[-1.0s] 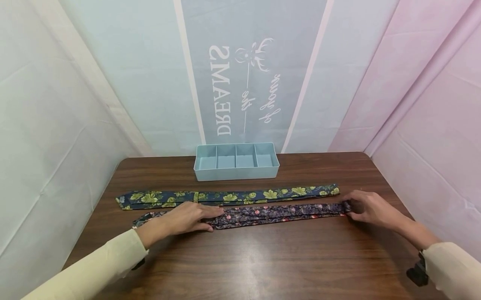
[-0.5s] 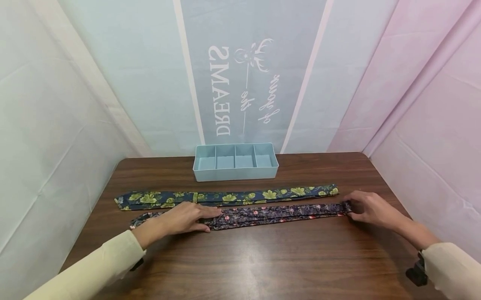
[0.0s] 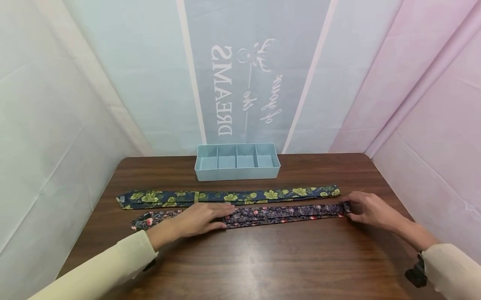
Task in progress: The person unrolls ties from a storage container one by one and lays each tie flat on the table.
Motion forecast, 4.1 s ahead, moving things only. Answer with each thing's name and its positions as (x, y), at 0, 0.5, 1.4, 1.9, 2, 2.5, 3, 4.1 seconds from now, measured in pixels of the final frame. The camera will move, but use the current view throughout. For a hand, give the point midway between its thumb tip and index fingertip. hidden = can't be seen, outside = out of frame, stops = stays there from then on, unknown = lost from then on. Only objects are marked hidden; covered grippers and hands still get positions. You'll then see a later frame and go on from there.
dark purple floral tie: (244, 216) (245, 216) (238, 216) (236, 216) (235, 216) (234, 215) (232, 215) (230, 216)
left hand: (233, 220) (240, 221) (227, 222) (224, 222) (223, 221) (221, 221) (217, 222) (212, 221)

